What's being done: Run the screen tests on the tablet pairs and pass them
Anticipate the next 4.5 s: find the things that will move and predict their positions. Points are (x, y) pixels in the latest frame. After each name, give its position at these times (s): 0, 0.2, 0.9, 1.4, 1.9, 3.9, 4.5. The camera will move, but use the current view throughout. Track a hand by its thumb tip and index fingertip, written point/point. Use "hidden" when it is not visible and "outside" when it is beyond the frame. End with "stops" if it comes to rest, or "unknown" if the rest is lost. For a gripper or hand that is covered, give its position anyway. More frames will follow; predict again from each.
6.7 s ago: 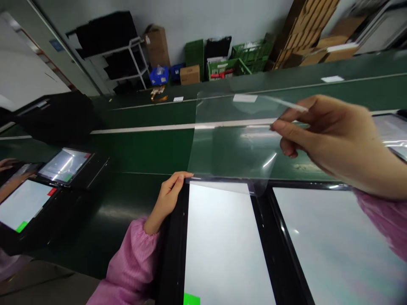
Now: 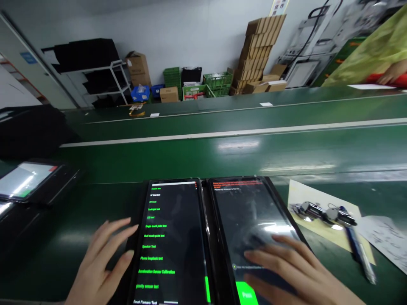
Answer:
black tray holding two tablets: (215, 246) (215, 246) (215, 246) (215, 246) (215, 246) (198, 151) (205, 152)
left hand: (128, 246)/(136, 226) (155, 193)/(159, 183) (157, 193)/(164, 189) (156, 194)/(164, 188) (169, 204)/(171, 186) (149, 155)/(152, 162) (190, 207)/(191, 202)
right hand: outside/(241, 276) (229, 195)/(222, 182) (228, 190)/(221, 191) (228, 188)/(220, 189) (283, 178)/(272, 165) unknown

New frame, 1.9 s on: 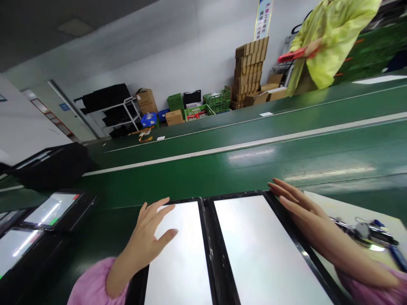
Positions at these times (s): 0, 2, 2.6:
black tray holding two tablets: (218, 258) (199, 171) (205, 172)
left hand: (172, 227)/(174, 209) (154, 179)/(158, 185) (193, 230)/(194, 225)

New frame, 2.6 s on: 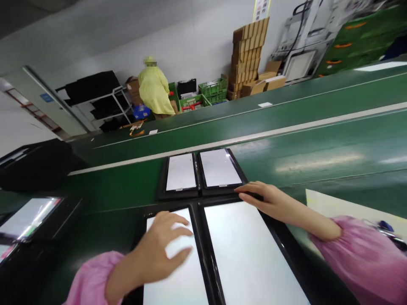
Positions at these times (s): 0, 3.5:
clear plastic screen film: (249, 254) (224, 205)
left hand: (184, 242)/(186, 235) outside
right hand: (240, 190)/(235, 188) (243, 194)/(246, 197)

